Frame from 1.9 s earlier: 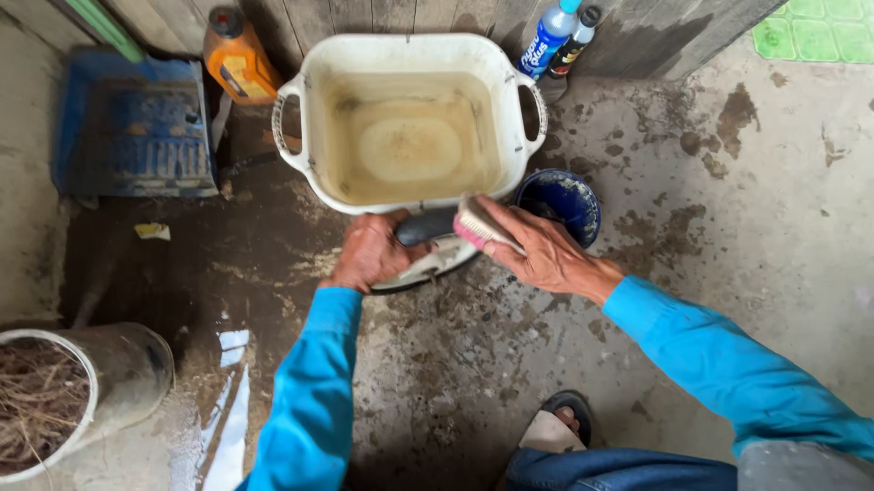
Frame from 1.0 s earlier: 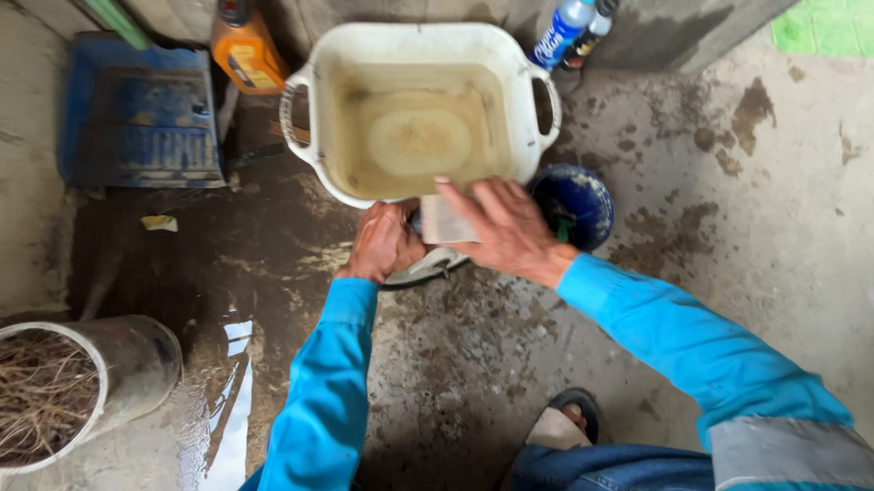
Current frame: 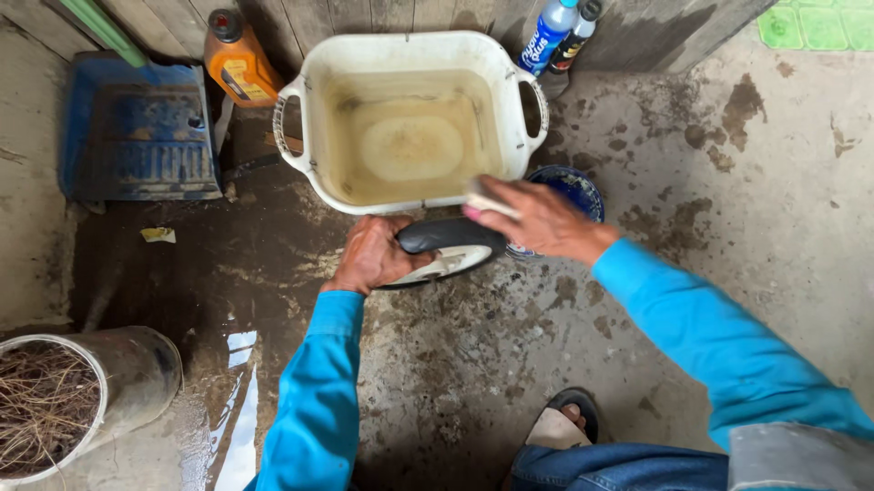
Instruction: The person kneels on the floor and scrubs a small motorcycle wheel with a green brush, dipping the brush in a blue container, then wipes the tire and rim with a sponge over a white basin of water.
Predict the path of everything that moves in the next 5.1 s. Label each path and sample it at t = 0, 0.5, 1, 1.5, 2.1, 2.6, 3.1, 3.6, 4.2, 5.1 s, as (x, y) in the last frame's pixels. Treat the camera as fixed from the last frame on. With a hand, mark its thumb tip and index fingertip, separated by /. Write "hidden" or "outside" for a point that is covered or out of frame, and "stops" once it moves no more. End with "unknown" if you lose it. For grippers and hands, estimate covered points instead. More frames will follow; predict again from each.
small white-spoked wheel with black tire: (434, 254) (430, 248) (431, 245) (429, 244) (420, 245) (441, 256) (441, 259) (421, 258) (412, 252) (419, 259)
scrub brush with pink and green bristles: (490, 206) (539, 198) (537, 201) (535, 205) (494, 221) (475, 211) (462, 215) (438, 220) (440, 200) (471, 216)
left hand: (431, 257)/(420, 233) (434, 245)/(420, 223) (439, 247)/(425, 221) (436, 232)/(419, 213) (430, 234)/(409, 215) (443, 259)/(434, 227) (439, 258)/(427, 231) (428, 245)/(413, 217) (418, 240)/(398, 223) (441, 261)/(432, 228)
right hand: (476, 217)/(477, 177) (534, 219)/(549, 197) (533, 212)/(531, 210) (527, 223)/(534, 177) (482, 236)/(480, 181) (471, 226)/(460, 191) (459, 241)/(445, 198) (446, 244)/(441, 187) (443, 227)/(441, 169) (460, 224)/(453, 198)

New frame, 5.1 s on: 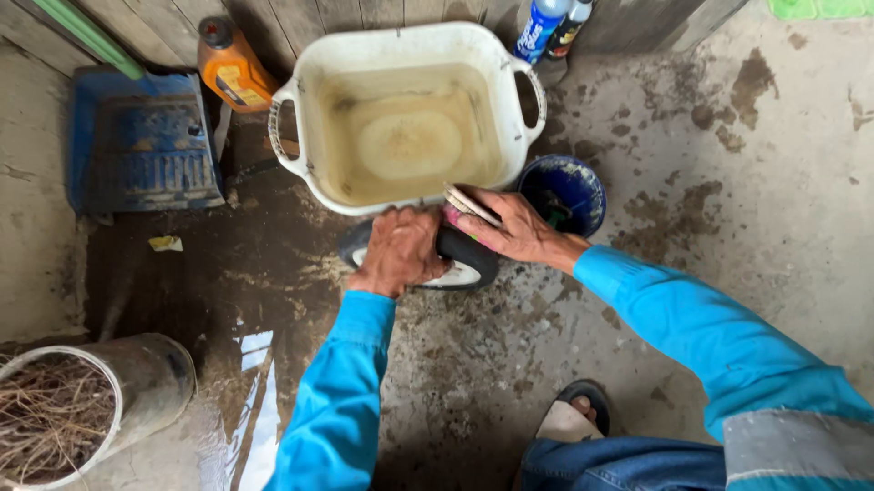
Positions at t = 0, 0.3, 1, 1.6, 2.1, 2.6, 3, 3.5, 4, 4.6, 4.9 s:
small white-spoked wheel with black tire: (421, 256) (429, 236) (442, 227) (444, 227) (434, 232) (434, 231) (442, 237) (443, 238) (432, 237) (420, 232) (413, 229)
scrub brush with pink and green bristles: (471, 211) (557, 174) (558, 180) (559, 185) (477, 213) (500, 203) (481, 193) (491, 197) (499, 194) (479, 204) (478, 202)
left hand: (443, 258)/(433, 224) (425, 241)/(407, 218) (443, 238)/(431, 217) (448, 228)/(437, 207) (437, 228)/(424, 208) (441, 230)/(429, 211) (447, 241)/(432, 207) (437, 250)/(426, 221) (425, 247)/(406, 218) (416, 230)/(398, 209) (409, 224)/(393, 211)
right hand: (460, 220)/(452, 194) (537, 179)/(540, 162) (533, 196)/(537, 194) (549, 204)/(558, 164) (489, 229)/(473, 182) (499, 226)/(493, 171) (483, 217)/(459, 192) (480, 210)/(460, 185) (487, 204)/(469, 174) (481, 221)/(477, 175) (482, 218)/(474, 177)

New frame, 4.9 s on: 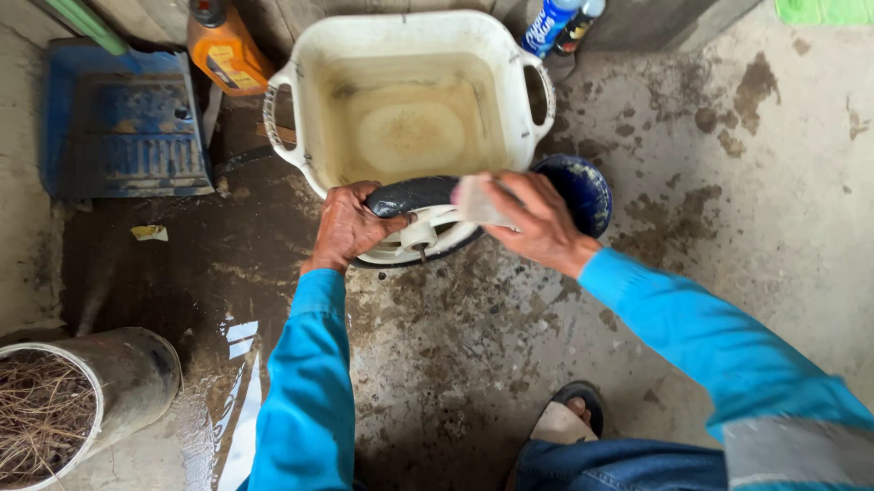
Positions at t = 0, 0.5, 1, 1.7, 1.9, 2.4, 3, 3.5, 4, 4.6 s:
small white-spoked wheel with black tire: (412, 225) (410, 221) (429, 234) (437, 235) (435, 235) (438, 240) (440, 242) (435, 245) (440, 234) (423, 249)
scrub brush with pink and green bristles: (482, 200) (499, 177) (541, 191) (560, 200) (501, 211) (515, 198) (502, 181) (456, 168) (432, 158) (449, 184)
left hand: (408, 220)/(391, 205) (430, 207)/(417, 170) (417, 212)/(387, 195) (429, 219)/(405, 198) (431, 216)/(409, 196) (435, 221)/(411, 201) (436, 219)/(411, 197) (430, 223)/(408, 202) (420, 213)/(396, 192) (417, 220)/(390, 194)
right hand: (485, 217)/(480, 175) (490, 203)/(500, 142) (537, 210)/(554, 194) (543, 210)/(558, 176) (491, 229)/(493, 173) (506, 214)/(507, 162) (489, 194)/(486, 149) (435, 177)/(463, 167) (432, 186)/(422, 130) (441, 213)/(444, 148)

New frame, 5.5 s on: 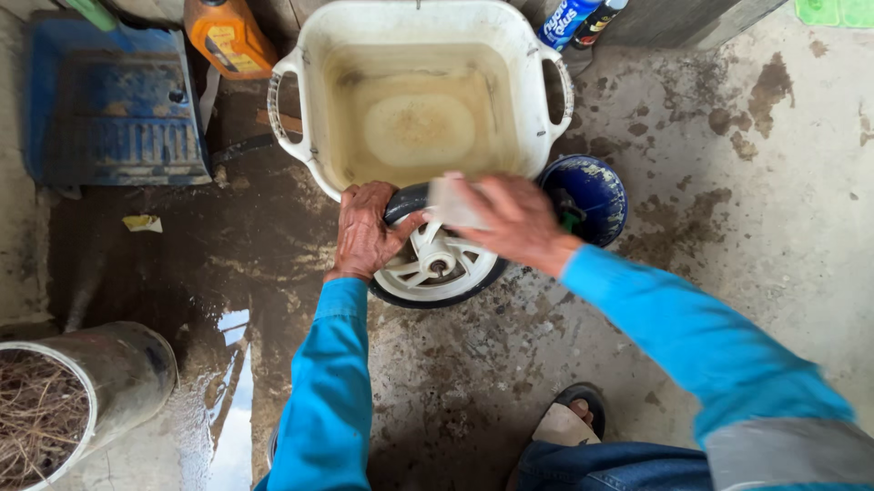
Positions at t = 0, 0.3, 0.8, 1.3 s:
scrub brush with pink and green bristles: (457, 203) (437, 197) (479, 172) (486, 177)
right hand: (458, 226)/(452, 175) (441, 223)/(435, 167) (459, 175)/(459, 165) (463, 182)/(463, 174)

